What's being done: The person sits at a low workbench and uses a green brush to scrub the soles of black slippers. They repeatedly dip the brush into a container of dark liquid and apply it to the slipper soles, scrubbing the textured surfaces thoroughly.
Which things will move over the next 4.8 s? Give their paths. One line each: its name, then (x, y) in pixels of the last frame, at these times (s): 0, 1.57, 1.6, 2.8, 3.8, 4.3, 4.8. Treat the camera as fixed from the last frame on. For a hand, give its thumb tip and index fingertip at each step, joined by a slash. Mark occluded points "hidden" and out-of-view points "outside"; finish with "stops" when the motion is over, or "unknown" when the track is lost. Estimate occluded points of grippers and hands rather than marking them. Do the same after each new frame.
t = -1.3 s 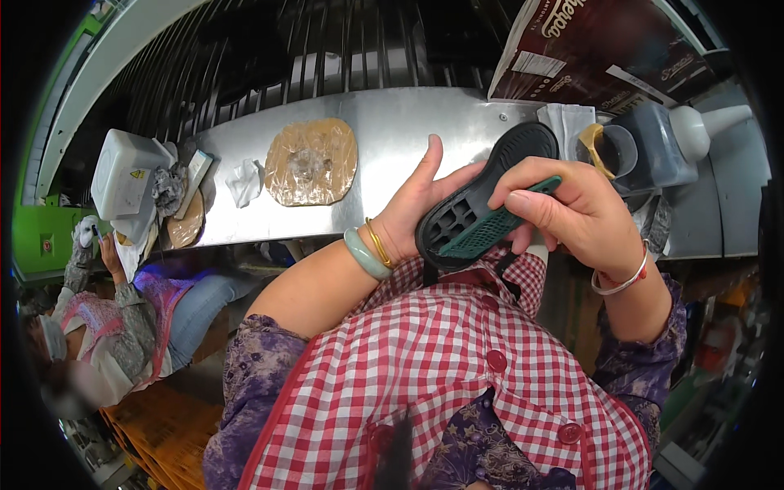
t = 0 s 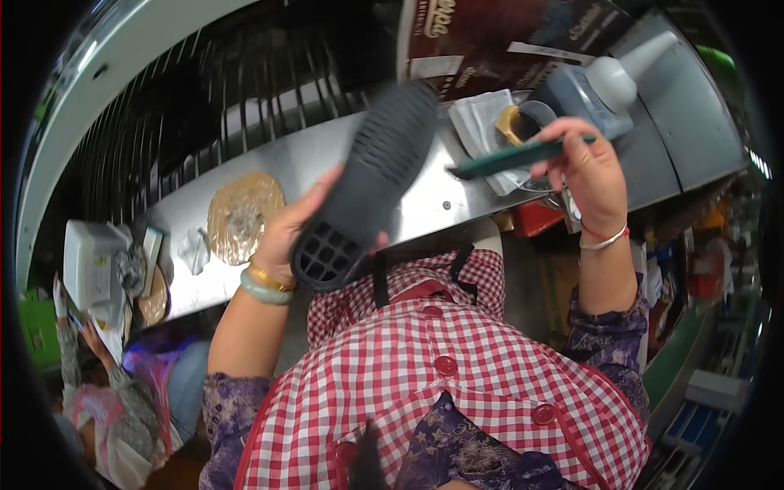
black slipper sole: (368, 186) (379, 177) (381, 176) (400, 190) (398, 168) (393, 170) (384, 174)
green brush: (517, 157) (458, 125) (459, 124) (446, 167) (425, 195) (418, 218) (488, 184)
left hand: (318, 187)/(367, 174) (331, 231)/(392, 201) (330, 234)/(395, 203) (352, 225)/(407, 204) (342, 199)/(397, 188) (341, 198)/(393, 189) (328, 192)/(389, 183)
right hand: (570, 132)/(547, 137) (498, 120)/(475, 110) (496, 118)/(473, 108) (471, 156)/(457, 155) (443, 187)/(437, 180) (435, 217)/(432, 206) (523, 172)/(502, 171)

